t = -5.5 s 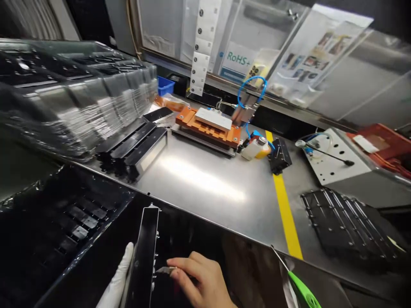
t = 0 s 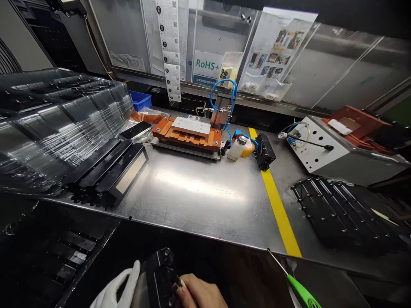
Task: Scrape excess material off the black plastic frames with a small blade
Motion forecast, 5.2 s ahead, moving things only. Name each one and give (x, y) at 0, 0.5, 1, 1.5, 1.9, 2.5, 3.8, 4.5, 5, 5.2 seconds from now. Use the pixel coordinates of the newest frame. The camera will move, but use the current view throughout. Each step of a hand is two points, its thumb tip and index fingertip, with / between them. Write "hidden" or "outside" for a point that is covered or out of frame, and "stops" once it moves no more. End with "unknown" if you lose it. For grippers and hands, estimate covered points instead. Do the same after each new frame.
black plastic frame: hidden hidden (141, 288) (134, 294) (127, 298) (124, 297) hidden (129, 291) (132, 301) (133, 304)
small scraping blade: hidden (183, 283) (175, 284) (172, 286) (174, 304) (182, 276) (174, 295) (188, 277) (179, 280) (176, 290)

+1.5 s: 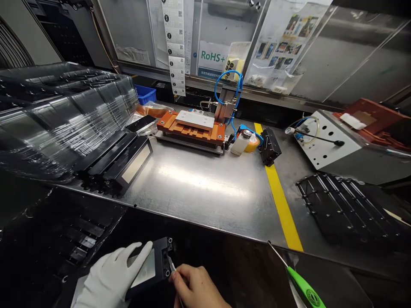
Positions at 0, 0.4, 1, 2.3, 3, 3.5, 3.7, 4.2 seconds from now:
black plastic frame: (138, 274) (132, 277) (129, 276) hidden (133, 270) (136, 279) (137, 282) (137, 283)
small scraping blade: (173, 269) (175, 284) (183, 260) (175, 276) (189, 261) (179, 263) (177, 272) (179, 270)
left hand: (132, 263)/(148, 244) (124, 267)/(149, 244) (124, 270)/(152, 244) unknown
right hand: (167, 273)/(165, 291) (176, 260)/(155, 287) (185, 260)/(179, 249) (173, 271)/(168, 295) (188, 262)/(177, 277) (180, 270)/(173, 279) (184, 268)/(180, 274) (183, 266)/(185, 272)

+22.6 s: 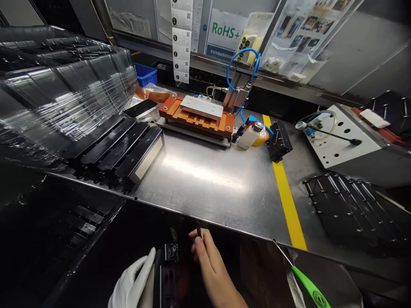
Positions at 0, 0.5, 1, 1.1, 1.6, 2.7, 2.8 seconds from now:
black plastic frame: hidden hidden (157, 274) (153, 272) (125, 273) stops
small scraping blade: (199, 232) (186, 277) (184, 290) (190, 279) (173, 266) (184, 259) (185, 259)
right hand: (196, 240)/(188, 241) (179, 286)/(178, 305) outside/(193, 297) (171, 301)/(188, 293) (168, 272)/(167, 292) (189, 261)/(179, 252) (189, 260)/(178, 252)

